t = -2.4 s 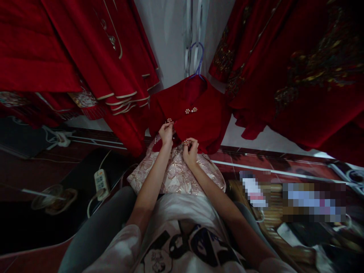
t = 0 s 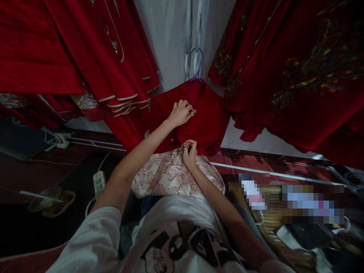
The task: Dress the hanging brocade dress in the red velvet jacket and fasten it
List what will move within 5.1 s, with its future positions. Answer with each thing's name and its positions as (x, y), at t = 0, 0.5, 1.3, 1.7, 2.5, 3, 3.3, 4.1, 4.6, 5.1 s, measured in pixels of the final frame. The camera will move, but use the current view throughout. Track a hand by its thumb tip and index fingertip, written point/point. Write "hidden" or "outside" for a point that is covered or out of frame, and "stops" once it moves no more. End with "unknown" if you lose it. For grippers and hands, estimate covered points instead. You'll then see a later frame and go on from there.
red velvet jacket: (191, 119) (193, 119) (191, 119) (191, 106) (187, 132) (155, 136) stops
pink brocade dress: (176, 173) (176, 173) (176, 173) (176, 173) (181, 155) (181, 154) (181, 154) (181, 158) stops
left hand: (193, 114)/(193, 111) (194, 116)/(194, 112) (175, 108)/(175, 94) (145, 93)/(149, 87) (155, 137)/(157, 129) (166, 98)/(164, 96) (162, 96)/(161, 98) (195, 121)/(194, 122) (193, 125)/(192, 126) (198, 125)/(196, 127)
right hand: (186, 147)/(187, 143) (186, 147)/(187, 142) (179, 106)/(194, 104) (223, 100)/(227, 99) (229, 100)/(230, 108) (228, 99)/(225, 102) (234, 98)/(231, 100) (221, 105)/(217, 107) (250, 106)/(249, 106) (249, 95)/(247, 95)

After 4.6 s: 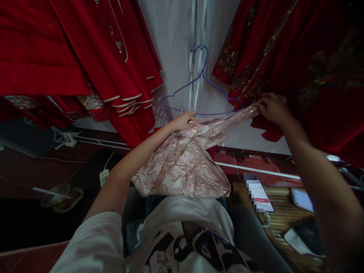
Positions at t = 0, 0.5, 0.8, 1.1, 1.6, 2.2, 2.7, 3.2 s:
left hand: (197, 125)/(195, 126) (202, 125)/(200, 127) (201, 119)/(201, 122) (160, 104)/(162, 107) (160, 108)/(160, 112) (158, 106)/(159, 109) (168, 97)/(169, 98) (162, 129)/(160, 125)
right hand: (257, 105)/(255, 104) (256, 93)/(253, 94) (235, 90)/(232, 92) (236, 91)/(233, 93) (236, 91)/(233, 93) (235, 91)/(233, 94) (234, 92)/(230, 94) (233, 93)/(230, 96)

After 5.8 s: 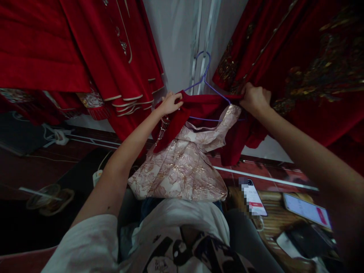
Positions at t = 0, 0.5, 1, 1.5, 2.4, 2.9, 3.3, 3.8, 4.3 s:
red velvet jacket: (196, 114) (198, 114) (198, 120) stops
left hand: (181, 103)/(181, 102) (187, 110)/(186, 111) (190, 109)/(192, 114) (191, 122)/(190, 117) (193, 121)/(192, 115) (197, 123)/(199, 105) (191, 135)/(191, 131) (184, 132)/(186, 130) (176, 130)/(172, 121)
right hand: (241, 100)/(241, 94) (213, 111)/(218, 108) (199, 108)/(196, 106) (193, 120)/(196, 113) (193, 119)/(197, 113) (195, 121)/(198, 113) (194, 139)/(198, 129) (192, 140)/(196, 132) (191, 143)/(187, 132)

